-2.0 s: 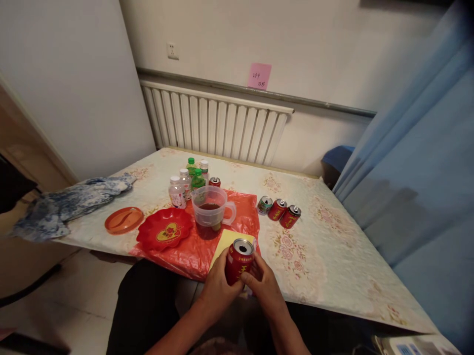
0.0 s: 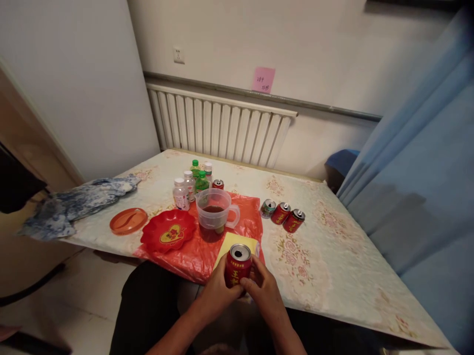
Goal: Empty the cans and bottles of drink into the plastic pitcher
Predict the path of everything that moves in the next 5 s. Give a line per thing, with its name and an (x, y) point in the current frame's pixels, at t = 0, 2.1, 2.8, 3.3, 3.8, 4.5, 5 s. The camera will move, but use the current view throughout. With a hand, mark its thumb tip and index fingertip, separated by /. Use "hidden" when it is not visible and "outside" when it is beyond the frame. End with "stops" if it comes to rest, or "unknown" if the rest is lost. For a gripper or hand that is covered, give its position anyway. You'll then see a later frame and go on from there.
red drink can: (238, 265) (199, 271) (208, 259) (208, 251) (202, 248) (210, 255) (215, 259)
clear plastic pitcher: (213, 214) (236, 234) (244, 246) (239, 243) (239, 235) (249, 250) (247, 267)
left hand: (242, 283)/(237, 252) (201, 288)/(195, 261) (209, 273)/(201, 248) (211, 264)/(203, 242) (205, 260)/(197, 238) (211, 271)/(205, 244) (214, 277)/(209, 248)
right hand: (242, 281)/(245, 252) (271, 225)/(273, 239) (276, 242)/(275, 258) (272, 242)/(272, 258) (276, 224)/(281, 240) (283, 221)/(294, 243) (276, 234)/(294, 251)

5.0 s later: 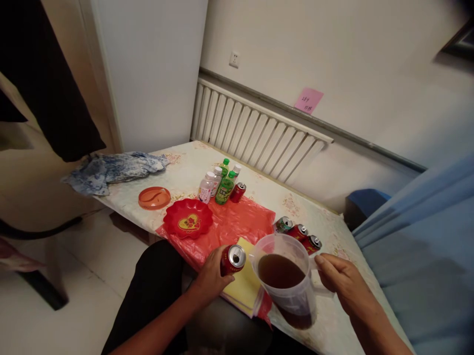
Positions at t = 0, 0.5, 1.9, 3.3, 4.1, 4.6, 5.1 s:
clear plastic pitcher: (286, 279) (282, 278) (278, 275) stops
right hand: (313, 256)/(327, 278) (306, 256)/(324, 276) (298, 252)/(314, 268) (296, 253)/(313, 270) stops

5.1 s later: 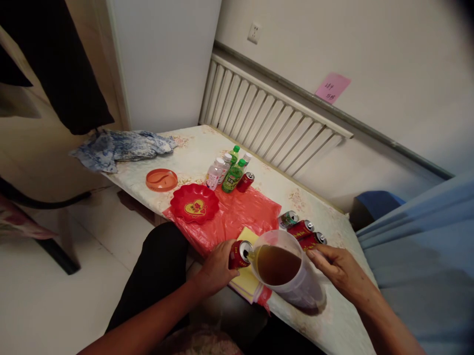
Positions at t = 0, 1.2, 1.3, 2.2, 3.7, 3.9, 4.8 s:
red drink can: (239, 254) (232, 253) (231, 253) (225, 254) (263, 269) (269, 270) (324, 266)
clear plastic pitcher: (287, 271) (275, 222) (269, 218) (242, 203) stops
left hand: (234, 269)/(239, 243) (227, 270)/(229, 241) (226, 271)/(228, 242) (226, 269)/(224, 241) (260, 283)/(265, 257) (266, 286)/(271, 258) (247, 244)/(245, 239)
right hand: (306, 251)/(326, 268) (309, 222)/(311, 236) (303, 217)/(303, 231) (266, 204)/(263, 214) (261, 285)/(268, 255) (266, 284)/(273, 257) (322, 265)/(332, 260)

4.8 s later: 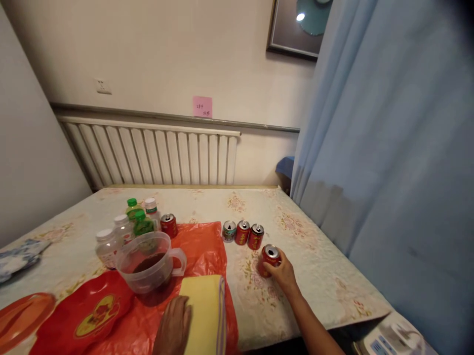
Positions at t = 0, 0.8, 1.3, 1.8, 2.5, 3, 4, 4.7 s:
red drink can: (270, 260) (271, 237) (271, 236) (272, 240) stops
right hand: (266, 262)/(273, 248) (270, 238)/(274, 227) (269, 244)/(272, 235) (270, 247)/(275, 237) (274, 276)/(276, 269) (255, 280)/(257, 279) (255, 286)/(256, 282) (255, 287)/(257, 283)

